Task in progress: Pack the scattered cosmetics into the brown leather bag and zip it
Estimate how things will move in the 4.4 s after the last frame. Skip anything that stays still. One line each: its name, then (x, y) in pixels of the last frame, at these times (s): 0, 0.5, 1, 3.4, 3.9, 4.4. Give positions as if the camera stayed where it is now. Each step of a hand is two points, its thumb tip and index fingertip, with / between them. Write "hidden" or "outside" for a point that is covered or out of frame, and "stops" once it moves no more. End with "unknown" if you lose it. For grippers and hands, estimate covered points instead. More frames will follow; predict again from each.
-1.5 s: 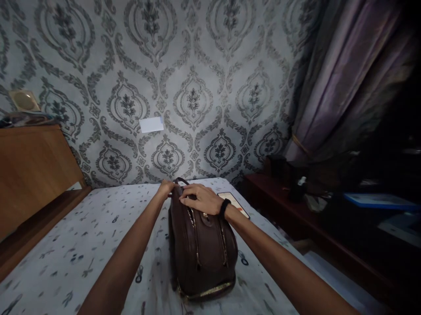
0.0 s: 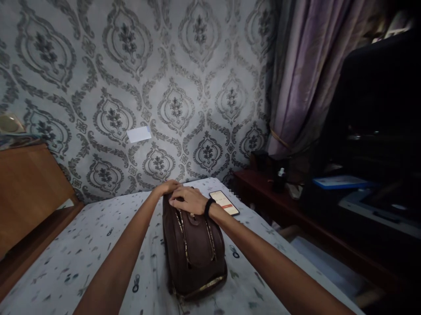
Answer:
right hand: (170, 202)/(170, 203) (169, 202)/(170, 203) (169, 203)/(170, 203) (190, 210)/(189, 196) (191, 212)/(188, 197) (186, 215)/(185, 203)

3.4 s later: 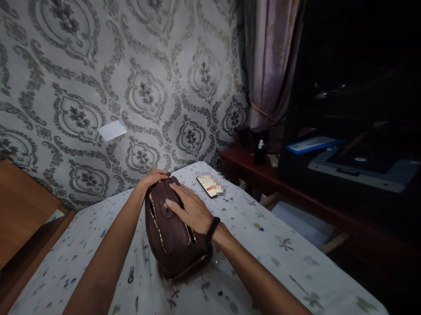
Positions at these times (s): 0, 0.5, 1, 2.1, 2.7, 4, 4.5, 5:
left hand: (170, 178)/(170, 177) (170, 177)/(167, 179) (169, 175)/(165, 176) (162, 176)/(164, 179) (176, 257)/(170, 211) (175, 246)/(176, 240) (168, 242)/(174, 234) (164, 235)/(169, 232)
right hand: (165, 201)/(167, 186) (168, 202)/(166, 187) (164, 206)/(163, 194) (177, 200)/(174, 191) (183, 261)/(185, 197) (182, 255)/(181, 202) (181, 254)/(182, 235) (183, 245)/(188, 248)

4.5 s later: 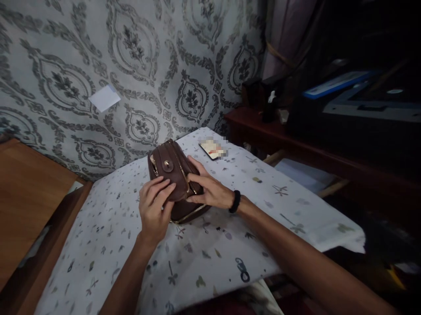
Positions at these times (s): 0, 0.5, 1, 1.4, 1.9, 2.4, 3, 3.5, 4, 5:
left hand: (172, 193)/(176, 185) (166, 186)/(171, 184) (179, 202)/(183, 197) (184, 204)/(189, 194) (161, 191)/(155, 172) (166, 195)/(172, 183) (169, 203)/(175, 197) (188, 210)/(190, 206) (177, 201)/(182, 195) (186, 204)/(190, 193)
right hand: (184, 202)/(185, 188) (186, 194)/(191, 198) (190, 193)/(191, 196) (192, 193)/(190, 197) (185, 182)/(181, 164) (188, 185)/(184, 181) (182, 191)/(190, 198) (185, 190)/(190, 197) (183, 190)/(186, 196) (188, 187)/(196, 197)

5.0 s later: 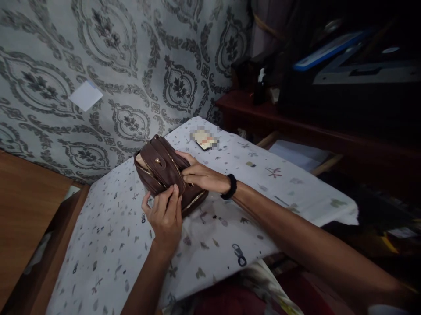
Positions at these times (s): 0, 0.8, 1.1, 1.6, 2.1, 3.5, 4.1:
beige cosmetic bottle: (141, 161) (141, 161) (141, 161) hidden hidden hidden (149, 160)
left hand: (178, 196)/(181, 185) (153, 188)/(147, 170) (142, 174)/(138, 156) (141, 166)/(143, 153) (140, 164)/(149, 154) (141, 164)/(140, 156) (149, 158)/(151, 162)
right hand: (178, 179)/(188, 189) (174, 186)/(174, 187) (174, 185)/(174, 187) (174, 183)/(174, 188) (173, 184)/(175, 188) (144, 158)/(138, 158) (149, 155)/(140, 152)

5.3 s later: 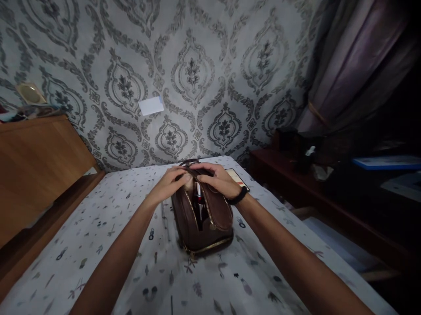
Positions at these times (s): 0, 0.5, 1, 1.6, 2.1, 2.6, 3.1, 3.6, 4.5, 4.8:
beige cosmetic bottle: (188, 183) (186, 181) (190, 182) hidden hidden hidden (191, 190) (191, 190) (193, 192) (195, 196)
left hand: (190, 176)/(192, 179) (187, 172)/(187, 173) (191, 184)/(191, 183) (193, 188)/(197, 191) (197, 185)/(201, 184) (190, 189)/(194, 182) (192, 193)/(196, 184) (186, 190)/(189, 184) (195, 193)/(193, 185) (196, 200)/(200, 191)
right hand: (196, 177)/(189, 169) (197, 176)/(189, 168) (196, 177)/(190, 170) (195, 175)/(189, 172) (194, 174)/(187, 171) (192, 179)/(187, 172) (193, 179)/(186, 174) (190, 187)/(187, 181) (195, 175)/(189, 177) (193, 176)/(189, 177)

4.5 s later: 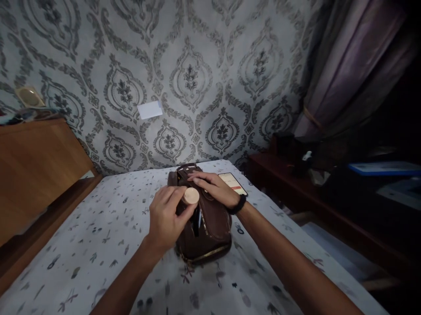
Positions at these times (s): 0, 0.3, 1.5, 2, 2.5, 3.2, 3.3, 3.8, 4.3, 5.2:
beige cosmetic bottle: (189, 197) (192, 201) (192, 209) (190, 204) (194, 204) (192, 205) (192, 206) (190, 205) (188, 204) hidden
left hand: (192, 198)/(190, 190) (193, 205)/(197, 196) (197, 216)/(199, 209) (194, 208)/(175, 180) (198, 215)/(181, 178) (191, 203)/(178, 180) (189, 203)/(183, 182) (200, 206)/(200, 191) (195, 214)/(201, 199) (194, 206)/(187, 182)
right hand: (192, 180)/(186, 181) (190, 181)/(186, 181) (198, 187)/(190, 182) (199, 185)/(191, 181) (200, 182)/(192, 178) (202, 182)/(194, 176) (203, 182)/(196, 175) (205, 181)/(197, 173) (201, 180)/(192, 180) (196, 184)/(185, 180)

